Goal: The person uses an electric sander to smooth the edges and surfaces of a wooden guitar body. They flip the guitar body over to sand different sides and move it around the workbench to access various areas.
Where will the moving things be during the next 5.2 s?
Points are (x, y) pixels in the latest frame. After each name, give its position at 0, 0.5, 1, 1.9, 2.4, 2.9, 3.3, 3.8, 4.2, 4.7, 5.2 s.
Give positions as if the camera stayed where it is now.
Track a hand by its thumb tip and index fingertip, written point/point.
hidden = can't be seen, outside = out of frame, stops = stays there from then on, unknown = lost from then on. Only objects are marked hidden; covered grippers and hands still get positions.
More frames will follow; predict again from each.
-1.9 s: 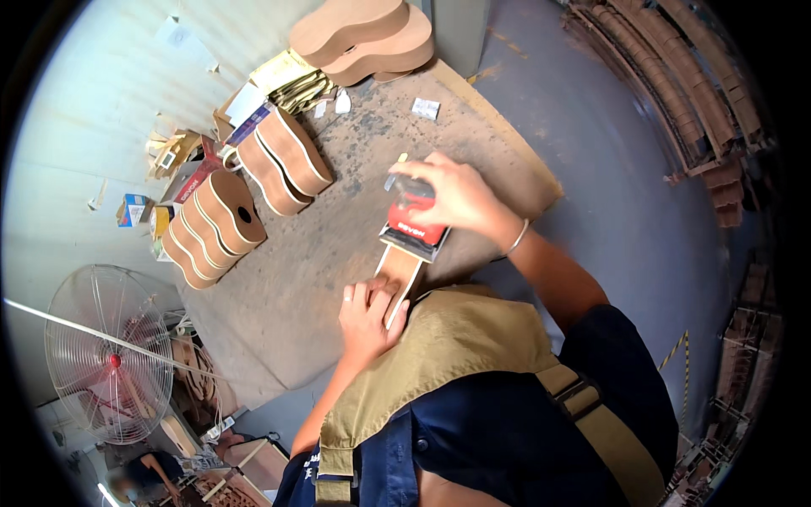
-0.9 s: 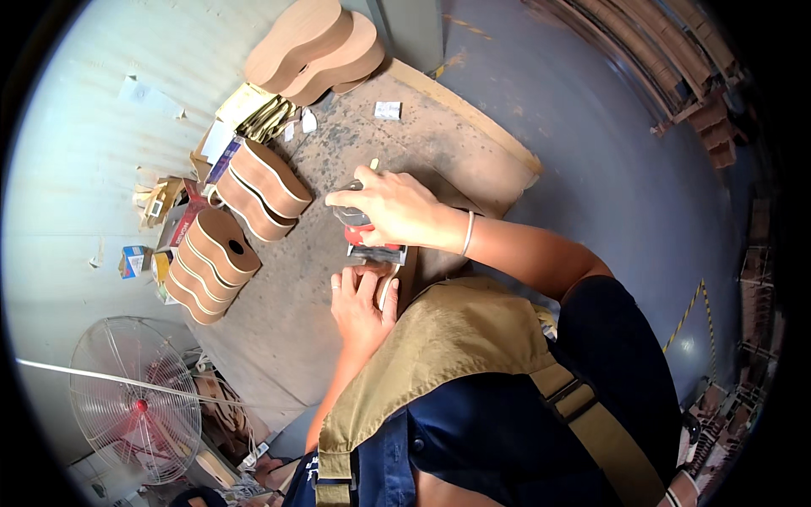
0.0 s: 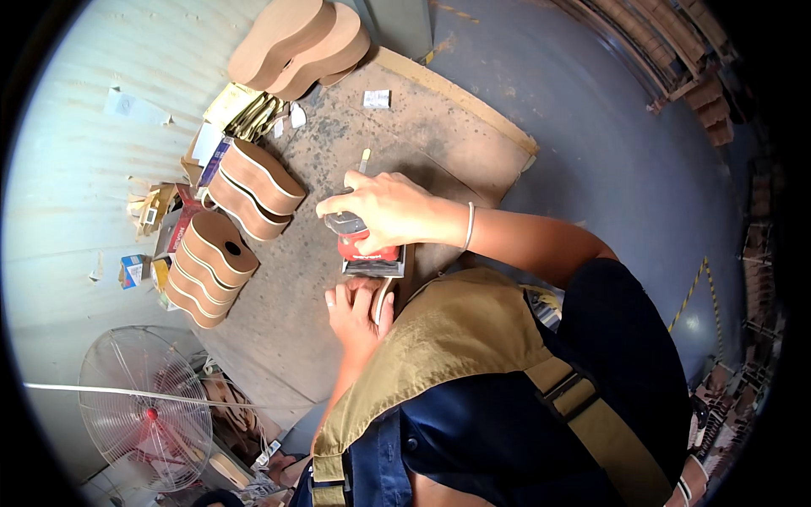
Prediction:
red and black electric sander: (364, 241) (358, 248) (392, 223) (400, 245) (431, 217) (453, 228) (443, 225) (370, 225) (339, 228) (323, 236) (321, 233)
wooden guitar body with white binding: (385, 281) (381, 287) (383, 295) (381, 312) (375, 289) (347, 241) (351, 264) (371, 281) (373, 275) (371, 268) (370, 267)
left hand: (390, 299)/(375, 286) (388, 306)/(376, 294) (386, 344)/(372, 333) (382, 357)/(367, 339) (386, 309)/(342, 271) (324, 281)/(298, 219) (341, 288)/(308, 267) (397, 311)/(368, 283) (392, 296)/(374, 274) (387, 291)/(373, 269) (387, 290)/(372, 270)
right hand: (361, 241)/(328, 207) (355, 247)/(321, 212) (390, 213)/(372, 191) (404, 233)/(387, 206) (438, 215)/(425, 181) (462, 230)/(453, 195) (451, 226)/(440, 191) (384, 226)/(354, 191) (344, 230)/(316, 201) (330, 240)/(293, 217) (332, 239)/(295, 217)

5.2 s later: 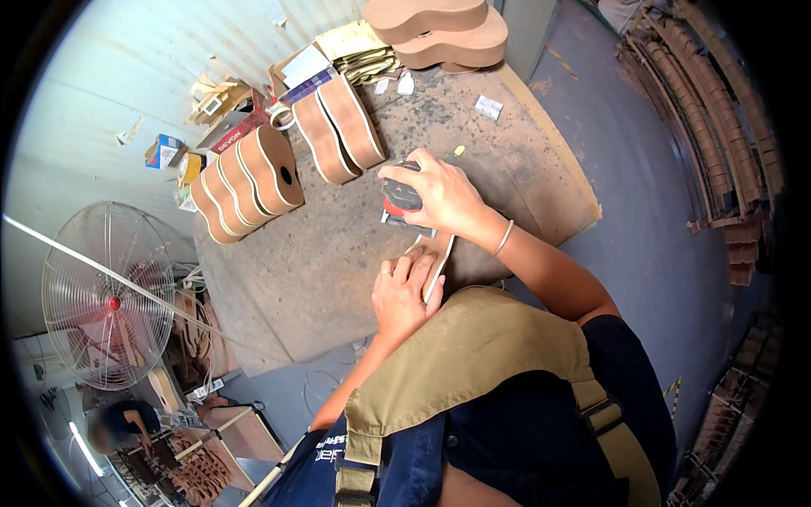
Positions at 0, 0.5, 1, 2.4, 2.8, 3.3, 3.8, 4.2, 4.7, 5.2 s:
red and black electric sander: (403, 200) (422, 205) (432, 215) (423, 223) (424, 224) (431, 212) (448, 192) (442, 202) (444, 199) (456, 184)
wooden guitar body with white binding: (431, 252) (429, 257) (423, 263) (417, 274) (420, 275) (425, 267) (429, 256) (425, 262) (424, 261) (428, 252)
left hand: (437, 281)/(432, 256) (437, 280)/(432, 256) (437, 278)/(433, 257) (447, 286)/(386, 265) (452, 288)/(389, 269) (454, 288)/(389, 266) (445, 280)/(393, 263) (438, 281)/(391, 262) (434, 283)/(387, 269) (437, 281)/(389, 261)
right hand: (409, 211)/(387, 174) (427, 217)/(405, 180) (430, 221)/(412, 182) (425, 228)/(405, 187) (430, 232)/(406, 189) (437, 224)/(415, 186) (448, 198)/(435, 160) (441, 200)/(430, 164) (445, 194)/(431, 164) (451, 188)/(441, 152)

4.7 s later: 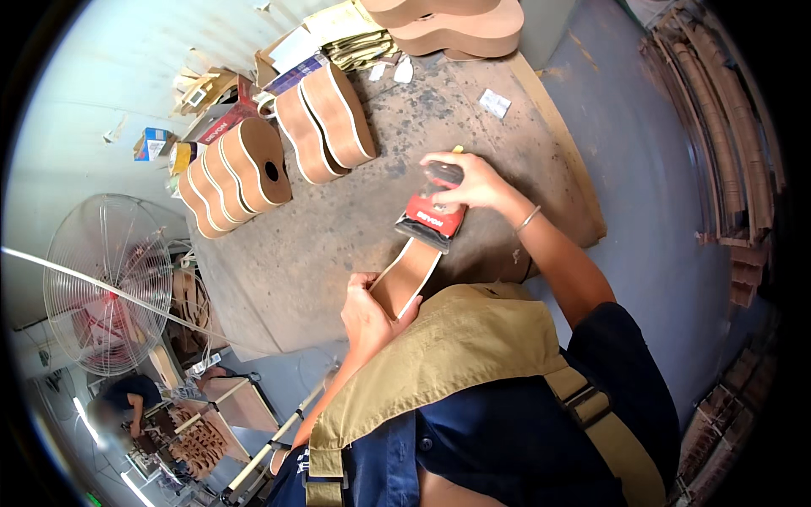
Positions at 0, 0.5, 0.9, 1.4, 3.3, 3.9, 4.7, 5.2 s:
red and black electric sander: (433, 209) (446, 199) (430, 222) (400, 255) (443, 285) (386, 303) (411, 295) (407, 300)
wooden guitar body with white binding: (408, 274) (413, 266) (408, 274) (386, 294) (410, 299) (369, 290) (367, 286) (379, 283)
left hand: (417, 298)/(371, 280) (420, 296)/(371, 273) (418, 298)/(372, 270) (389, 313)/(363, 276) (429, 287)/(420, 250) (390, 304)/(379, 262) (356, 314)/(347, 272) (381, 308)/(370, 268)
right hand: (435, 205)/(423, 169) (441, 202)/(432, 162) (433, 223)/(421, 181) (401, 258)/(393, 215) (454, 288)/(435, 244) (405, 305)/(366, 274) (434, 303)/(423, 265) (428, 306)/(394, 274)

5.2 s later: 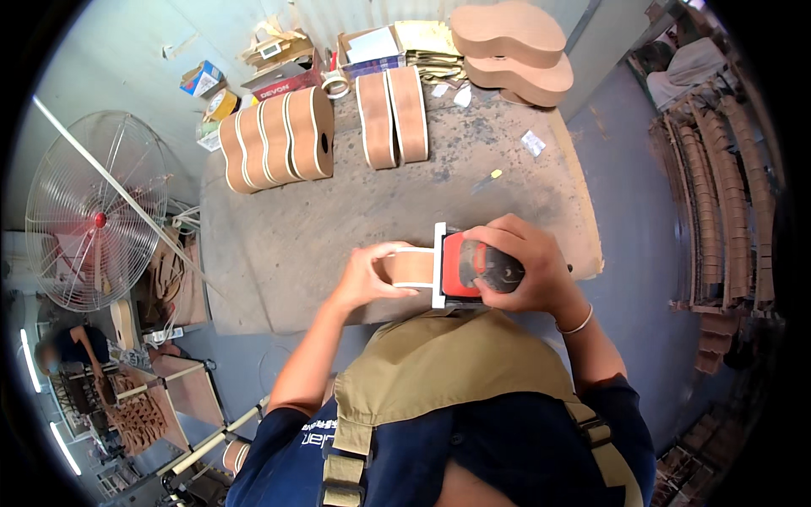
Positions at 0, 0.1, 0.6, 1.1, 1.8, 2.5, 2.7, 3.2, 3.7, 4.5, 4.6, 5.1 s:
red and black electric sander: (474, 266) (478, 263) (454, 263) (461, 264) (451, 269) (470, 246) (463, 248) (469, 248) (444, 254) (483, 225) (487, 218) (465, 216)
wooden guitar body with white binding: (413, 267) (420, 265) (418, 267) (416, 268) (393, 265) (408, 266) (406, 267) (408, 267) (400, 269) (412, 268) stops
left hand: (410, 292)/(408, 251) (430, 291)/(427, 251) (456, 279)/(445, 252) (446, 282)/(439, 251) (408, 287)/(401, 248) (403, 291)/(396, 248) (408, 293)/(400, 249) (406, 292)/(396, 249) (420, 292)/(411, 248) (403, 292)/(393, 251) stops
right hand: (487, 277)/(474, 236) (491, 272)/(475, 233) (454, 269)/(446, 233) (474, 270)/(454, 230) (466, 279)/(449, 236) (477, 252)/(470, 213) (471, 256)/(459, 218) (480, 255)/(467, 218) (454, 263)/(437, 220) (484, 230)/(483, 190) (486, 224)/(486, 186) (467, 226)/(464, 186)

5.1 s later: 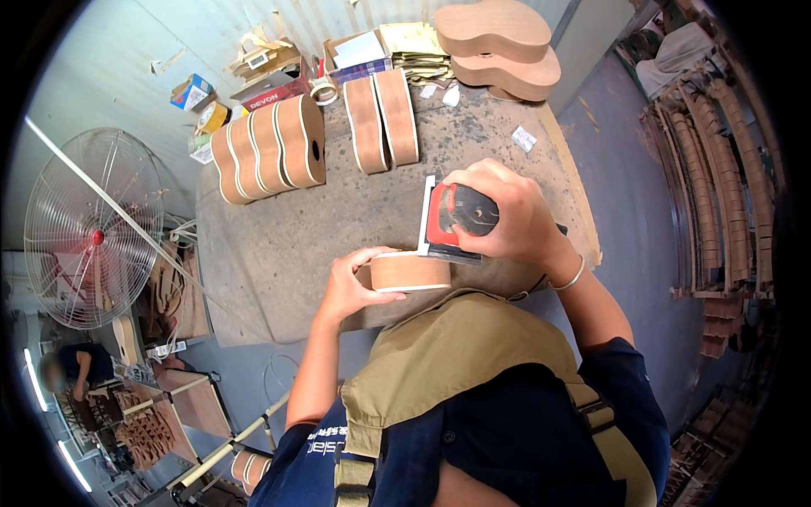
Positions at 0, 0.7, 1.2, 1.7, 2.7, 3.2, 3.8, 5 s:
red and black electric sander: (456, 217) (456, 218) (441, 246) (440, 263) (435, 268) (434, 264) (427, 260) (412, 267)
wooden guitar body with white binding: (409, 273) (414, 271) (393, 270) (395, 273) (369, 272) (372, 266) (380, 274) (364, 279)
left hand: (401, 295)/(391, 255) (407, 294)/(397, 252) (415, 295)/(406, 251) (427, 286)/(417, 254) (362, 297)/(350, 256) (375, 291)/(350, 248) (389, 298)/(362, 258) (368, 304)/(335, 265)
right hand: (459, 227)/(454, 187) (460, 228)/(451, 186) (451, 253)/(432, 211) (453, 275)/(429, 231) (452, 281)/(443, 243) (445, 276)/(432, 238) (436, 273)/(420, 242) (424, 283)/(399, 251)

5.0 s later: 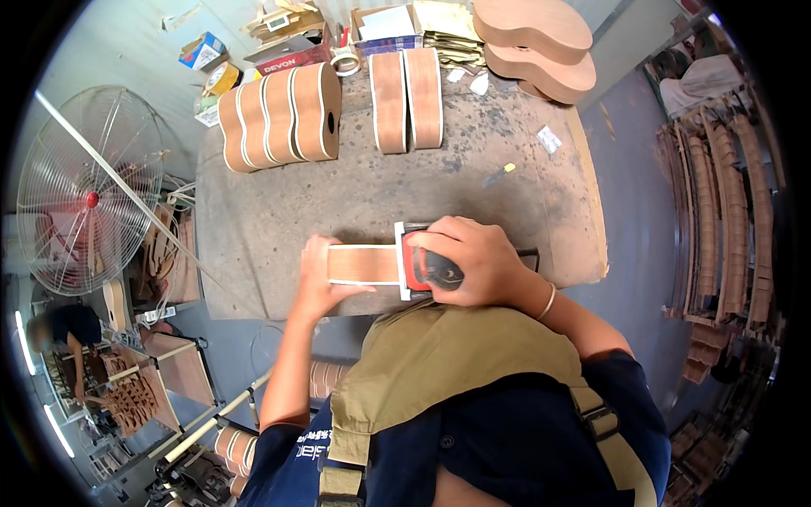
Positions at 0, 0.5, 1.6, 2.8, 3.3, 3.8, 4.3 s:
red and black electric sander: (427, 262) (415, 269) (430, 260) (423, 194) (432, 189) stops
wooden guitar body with white binding: (370, 265) (368, 266) (347, 266) (413, 242) (416, 238) stops
left hand: (372, 292)/(341, 248) (377, 293)/(345, 250) (333, 292)/(304, 252) (423, 260)/(408, 231) stops
right hand: (437, 280)/(416, 245) (425, 287)/(404, 253) (439, 265)/(441, 229) (422, 195)/(423, 145) stops

